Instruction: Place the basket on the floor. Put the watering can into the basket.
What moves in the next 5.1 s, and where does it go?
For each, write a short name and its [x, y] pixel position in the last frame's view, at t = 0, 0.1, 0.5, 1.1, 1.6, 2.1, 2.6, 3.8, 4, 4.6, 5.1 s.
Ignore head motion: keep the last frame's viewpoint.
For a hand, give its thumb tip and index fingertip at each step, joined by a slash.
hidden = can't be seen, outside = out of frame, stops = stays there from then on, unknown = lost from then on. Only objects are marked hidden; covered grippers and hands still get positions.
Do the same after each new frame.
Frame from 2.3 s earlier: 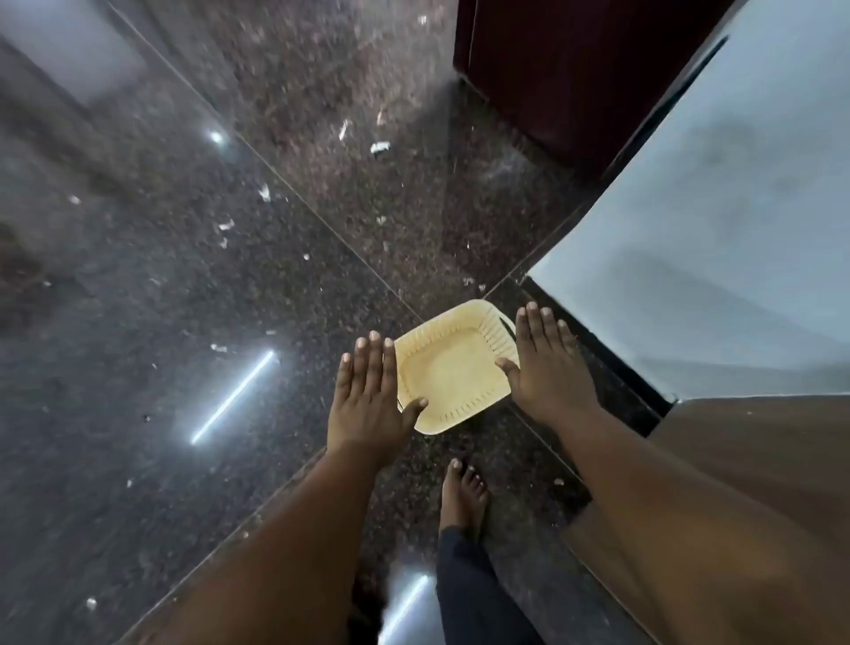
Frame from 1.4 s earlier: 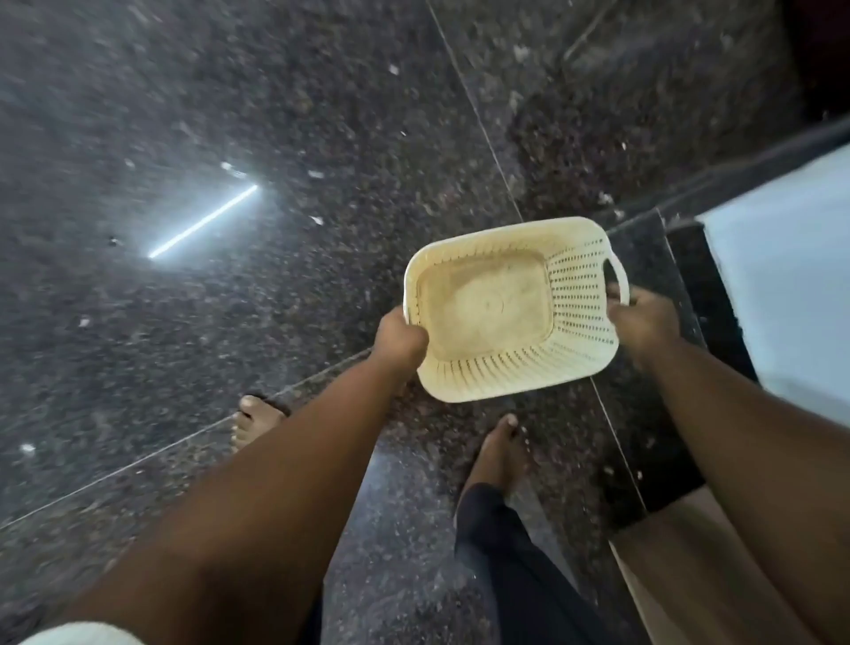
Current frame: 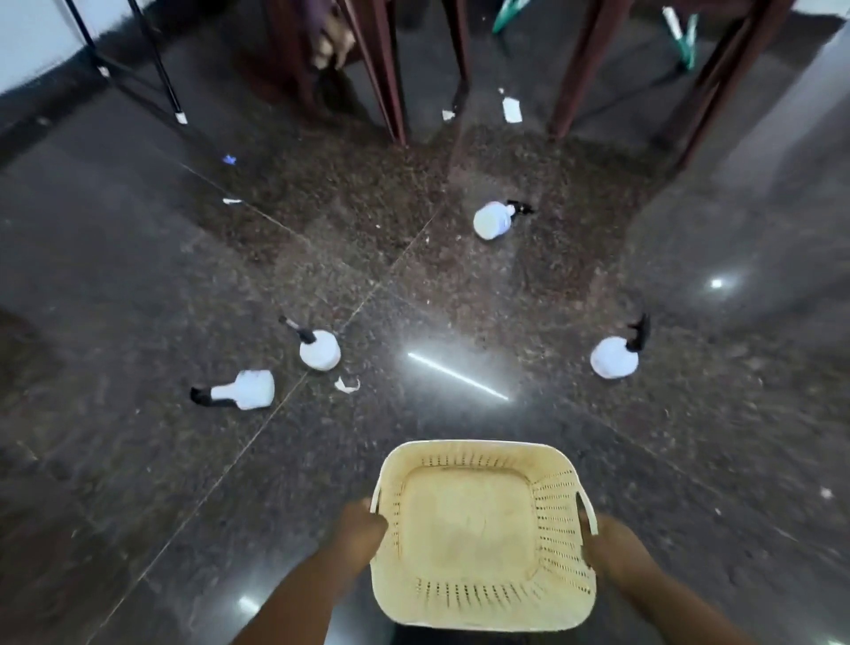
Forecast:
cream plastic basket: [481, 535] [464, 477] [429, 363] [429, 326] stops
white spray bottle with black nozzle: [618, 355] [618, 355] [618, 355] [618, 355] [618, 355] [618, 355] [620, 354] [621, 347] [609, 330] [450, 296] [452, 309]
white spray bottle with black nozzle: [495, 219] [495, 219] [495, 219] [495, 219] [495, 219] [495, 219] [495, 219] [479, 233] [448, 231] [413, 300] [427, 311]
left hand: [374, 526]/[392, 524] [366, 475]/[380, 471] [353, 380]/[363, 372] [382, 336]/[383, 339] [388, 323]/[366, 324] [514, 314]/[497, 286] [507, 287]/[504, 258] [485, 255]/[467, 223] [452, 256]/[438, 213] [421, 322]/[399, 298] [431, 327]/[416, 302]
right hand: [586, 544]/[578, 553] [563, 487]/[551, 492] [508, 366]/[495, 366] [488, 321]/[481, 320] [479, 312]/[486, 309] [651, 310]/[653, 310] [639, 336]/[641, 334] [641, 336]/[643, 332] [621, 314]/[627, 311] [462, 271]/[463, 275] [456, 290]/[459, 294]

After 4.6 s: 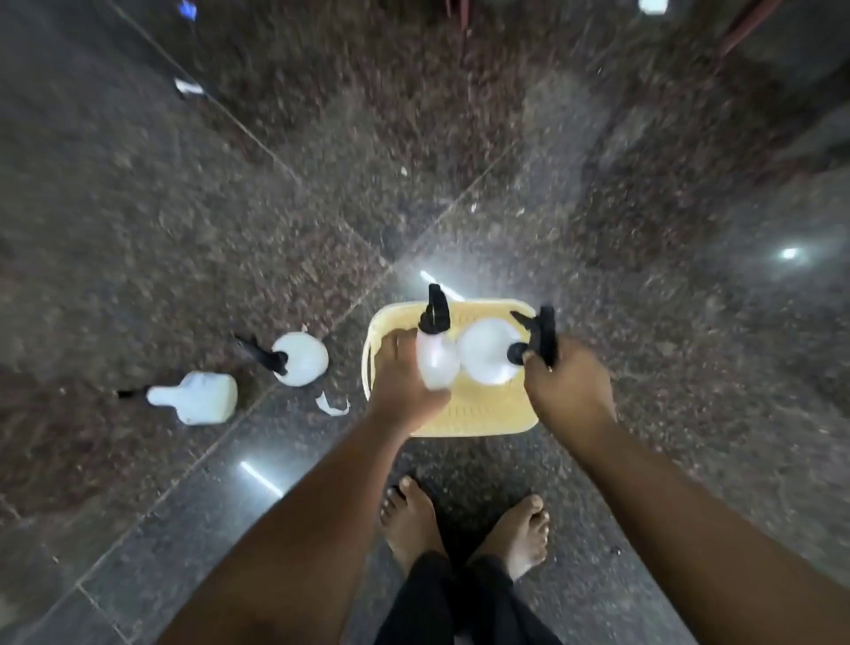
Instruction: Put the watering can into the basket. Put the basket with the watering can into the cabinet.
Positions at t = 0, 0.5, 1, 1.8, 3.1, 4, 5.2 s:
white spray bottle with black nozzle: [437, 352] [454, 334] [444, 339] hidden [443, 341] stops
white spray bottle with black nozzle: [295, 359] [295, 359] [295, 359] [295, 359] [296, 407] [485, 404] [470, 389]
white spray bottle with black nozzle: [197, 398] [197, 398] [197, 398] [197, 398] [192, 446] [408, 393] [417, 387]
left hand: [444, 394]/[416, 341] [457, 359]/[442, 317] [437, 386]/[420, 324] [124, 447]/[93, 420] [154, 444]/[90, 423] [396, 395]/[348, 353] [401, 360]/[367, 319]
right hand: [532, 352]/[530, 346] [506, 333]/[509, 334] [496, 346]/[522, 316] [211, 394]/[213, 347] [260, 414]/[279, 390] [507, 409]/[514, 395] [552, 378]/[557, 337]

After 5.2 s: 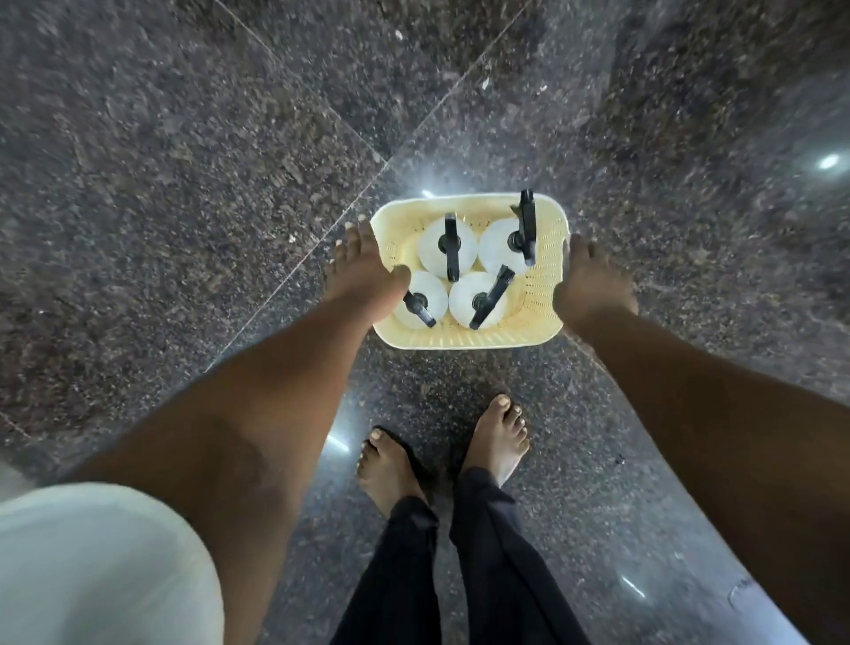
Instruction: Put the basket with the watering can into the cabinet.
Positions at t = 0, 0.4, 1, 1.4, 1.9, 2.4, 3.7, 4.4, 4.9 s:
cream plastic basket: [467, 271] [469, 269] [543, 420] outside outside outside outside outside outside
white spray bottle with black nozzle: [506, 245] [507, 244] [606, 408] outside outside outside outside outside outside
white spray bottle with black nozzle: [448, 246] [448, 244] [527, 369] outside outside outside outside outside outside
white spray bottle with black nozzle: [478, 301] [480, 300] [553, 476] outside outside outside outside outside outside
white spray bottle with black nozzle: [420, 299] [420, 300] [475, 441] outside outside outside outside outside outside
left hand: [400, 267]/[360, 222] [386, 274]/[379, 274] [413, 385]/[424, 373] outside outside outside outside unknown
right hand: [573, 284]/[581, 238] [570, 286]/[573, 273] [656, 486]/[649, 483] outside outside outside outside unknown

